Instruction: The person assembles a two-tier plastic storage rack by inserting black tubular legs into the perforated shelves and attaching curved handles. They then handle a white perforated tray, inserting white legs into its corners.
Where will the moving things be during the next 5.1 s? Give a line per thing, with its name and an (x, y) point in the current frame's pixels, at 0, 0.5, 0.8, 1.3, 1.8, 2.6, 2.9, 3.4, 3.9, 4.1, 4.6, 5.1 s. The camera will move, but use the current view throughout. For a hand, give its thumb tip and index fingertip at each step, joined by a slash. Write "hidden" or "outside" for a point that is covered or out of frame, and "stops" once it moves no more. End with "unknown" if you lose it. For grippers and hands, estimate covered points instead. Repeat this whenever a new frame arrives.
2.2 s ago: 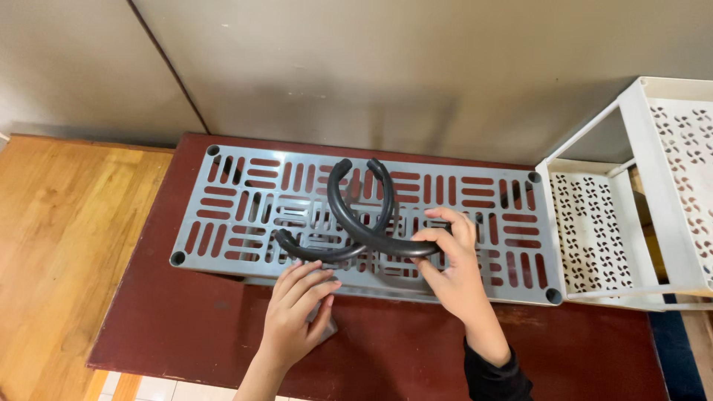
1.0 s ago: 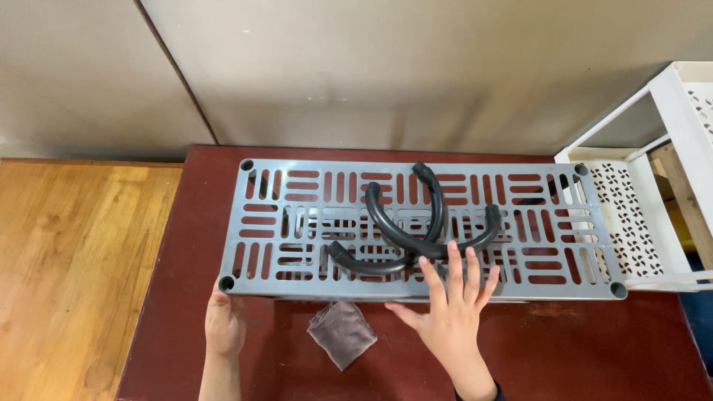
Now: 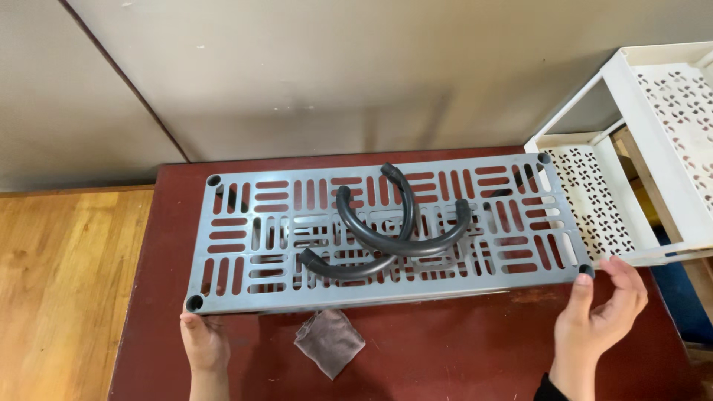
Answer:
gray perforated shelf: (384, 228) (382, 229) (376, 223) (383, 223) (372, 218) (377, 213) (375, 214) (389, 222) (407, 222) stops
left hand: (182, 320)/(208, 283) (186, 315)/(183, 285) (279, 293)/(266, 284) (472, 289)/(489, 262) (466, 280)/(479, 253) (463, 274)/(472, 249) (455, 274)/(470, 249) (367, 283)/(369, 263) (241, 223)/(223, 199) (228, 216)/(217, 202) (220, 211)/(221, 200) (225, 202)/(218, 193)
right hand: (581, 276)/(598, 263) (574, 279)/(583, 255) (571, 275)/(577, 250) (585, 269)/(555, 245) (567, 270)/(538, 255) (575, 265)/(538, 270) (564, 259)/(543, 250) (493, 270)/(512, 244) (464, 292)/(503, 241) (465, 290)/(501, 241) (463, 290)/(500, 244) (464, 289)/(502, 247)

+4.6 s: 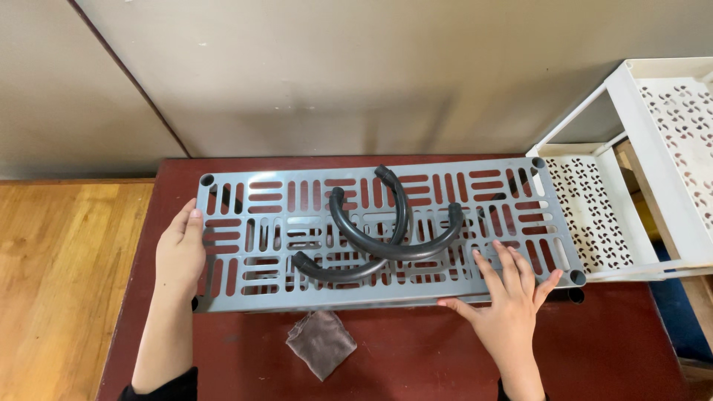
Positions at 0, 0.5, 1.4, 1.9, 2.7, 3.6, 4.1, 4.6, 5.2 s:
gray perforated shelf: (379, 232) (380, 230) (380, 234) (378, 233) (379, 238) (379, 232) (372, 214) (365, 187) (366, 176)
gray perforated shelf: (374, 258) (374, 258) (374, 258) (374, 258) (374, 258) (374, 258) (364, 244) (360, 225) (356, 222)
black straight tube: (543, 295) (543, 295) (543, 295) (543, 295) (543, 295) (543, 295) (515, 271) (506, 249) (504, 243)
left hand: (197, 211)/(200, 199) (202, 202)/(197, 192) (205, 178)/(207, 180) (210, 190)/(208, 178) (233, 214)/(207, 185) (202, 262)/(198, 259) (197, 248)/(195, 235) (198, 214)/(198, 203) (179, 228)/(191, 196)
right hand: (439, 300)/(478, 255) (440, 299)/(480, 259) (444, 301)/(484, 259) (536, 201)/(553, 184) (530, 186)/(539, 159) (557, 265)/(564, 241) (550, 241)/(563, 223) (540, 215)/(551, 196) (547, 205)/(557, 188)

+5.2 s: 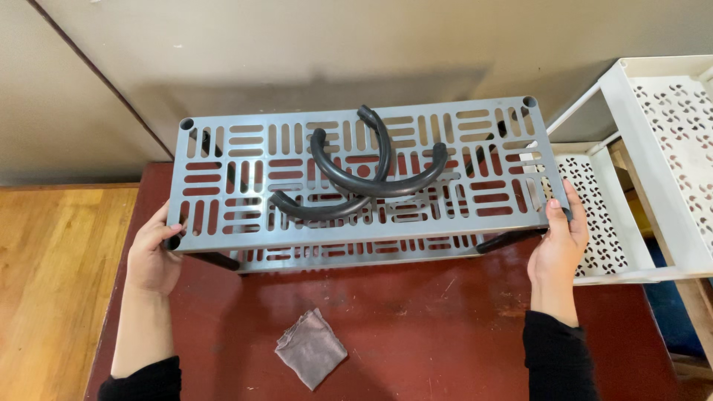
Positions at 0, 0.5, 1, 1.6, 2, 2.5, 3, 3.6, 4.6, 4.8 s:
gray perforated shelf: (365, 173) (367, 172) (379, 178) (424, 274) (451, 349) (458, 388) (450, 380) outside stops
gray perforated shelf: (356, 218) (360, 216) (363, 218) (397, 298) stops
black straight tube: (212, 258) (217, 257) (226, 261) (218, 287) (218, 287) (218, 287) (218, 287) (218, 287) (247, 356) (249, 366)
black straight tube: (508, 239) (509, 237) (516, 230) (599, 350) stops
black straight tube: (499, 131) (500, 131) (491, 133) (556, 226) stops
black straight tube: (207, 141) (211, 143) (214, 146) (241, 251) stops
folded gray-brown cloth: (311, 349) (311, 349) (311, 349) (311, 349) (311, 349) (311, 349) (264, 364) (257, 370) outside outside
left hand: (176, 227)/(189, 194) (183, 217)/(196, 195) (182, 221)/(190, 198) (216, 320)/(208, 277) (257, 398)/(245, 354) outside outside/(296, 388) (302, 387)/(287, 363) (271, 365)/(263, 345) (269, 368)/(262, 346)
right hand: (553, 202)/(564, 183) (557, 199)/(568, 182) (577, 210)/(588, 192) (647, 334)/(659, 317) (651, 391)/(663, 352) (614, 397)/(608, 356) (596, 397)/(597, 359) (576, 374)/(595, 349) (419, 345)/(419, 326) (413, 350)/(417, 326)

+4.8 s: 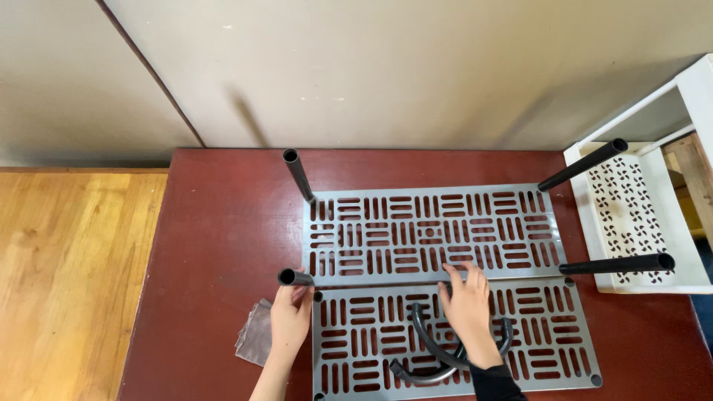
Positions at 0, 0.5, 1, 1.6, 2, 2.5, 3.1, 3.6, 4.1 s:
black curved handle: (455, 361) (455, 361) (455, 361) (444, 357) (473, 374) (456, 362) (470, 368) stops
black curved handle: (453, 359) (453, 359) (453, 359) (453, 359) (453, 359) (452, 340) (469, 341) stops
black straight tube: (297, 278) (302, 261) (433, 338) (424, 311) (424, 312) (434, 322) (443, 316) (435, 322) (435, 322)
black straight tube: (615, 265) (615, 265) (615, 265) (615, 265) (615, 265) (615, 265) (615, 265) (592, 260) (500, 286)
left hand: (310, 288)/(302, 270) (322, 284)/(313, 274) (392, 347)/(391, 327) (395, 332)/(388, 315) (394, 332)/(386, 316) (400, 335)/(395, 319) (424, 335)/(421, 314) (441, 300)/(424, 267) (407, 287)/(402, 268)
right hand: (438, 284)/(443, 263) (418, 292)/(421, 267) (470, 297)/(468, 284) (451, 370)/(449, 347) (490, 378)/(477, 372) (454, 377)/(439, 346) (500, 299)/(520, 291) (528, 262)/(534, 254) (505, 288)/(503, 276)

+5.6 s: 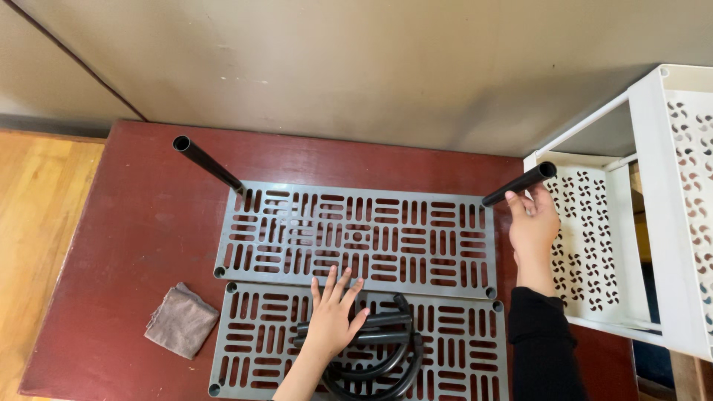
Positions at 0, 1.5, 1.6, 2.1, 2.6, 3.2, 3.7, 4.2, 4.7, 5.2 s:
gray perforated shelf: (359, 348) (359, 348) (359, 348) (359, 348) (359, 348) (359, 348) (359, 348) (359, 348) (404, 359) (391, 355)
black straight tube: (519, 185) (358, 304) (363, 304) (379, 312) stops
black straight tube: (209, 165) (209, 165) (209, 165) (209, 165) (207, 158) (245, 214) (323, 307) (411, 346) (364, 209) (364, 209)
left hand: (367, 309)/(360, 279) (285, 295)/(286, 278) (291, 299)/(291, 280) (257, 256)/(216, 225) (214, 157)/(206, 133) (284, 225)/(288, 201) (361, 302)/(376, 278) (352, 325)/(355, 303) (275, 345)/(255, 333) (249, 341)/(231, 325)
right hand: (510, 196)/(534, 178) (328, 315)/(328, 291) (327, 307)/(332, 281) (328, 290)/(337, 269) (328, 287)/(334, 271) (348, 280)/(347, 264) (425, 294)/(426, 282) (527, 331)/(542, 318) (525, 343)/(531, 332) (532, 350)/(535, 328)

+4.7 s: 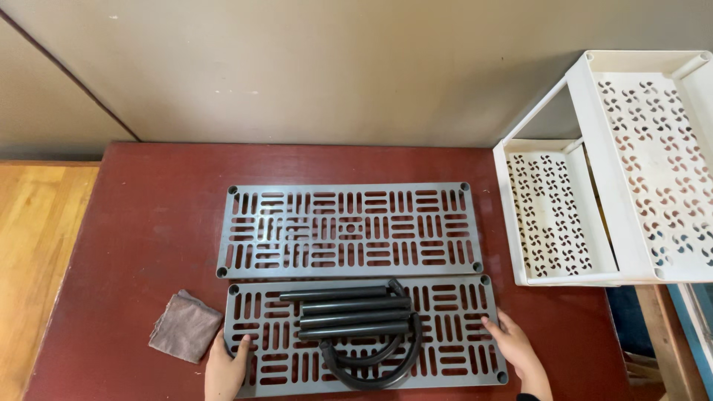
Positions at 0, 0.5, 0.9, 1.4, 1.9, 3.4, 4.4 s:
gray perforated shelf: (365, 334) (351, 330) (337, 273) (335, 232) (332, 231) (334, 245) (339, 259)
gray perforated shelf: (351, 228) (351, 228) (351, 228) (351, 228) (351, 228) (334, 250) (339, 263)
left hand: (247, 336)/(229, 327) (220, 332)/(204, 320) (207, 278)/(194, 265) (219, 248)/(205, 222) (214, 249)/(202, 220) (223, 270)/(206, 244) (232, 269)/(209, 246)
right hand: (484, 316)/(492, 308) (486, 319)/(491, 301) (472, 268)/(482, 255) (456, 234)/(465, 212) (454, 235)/(463, 211) (458, 241)/(463, 221) (460, 261)/(464, 239)

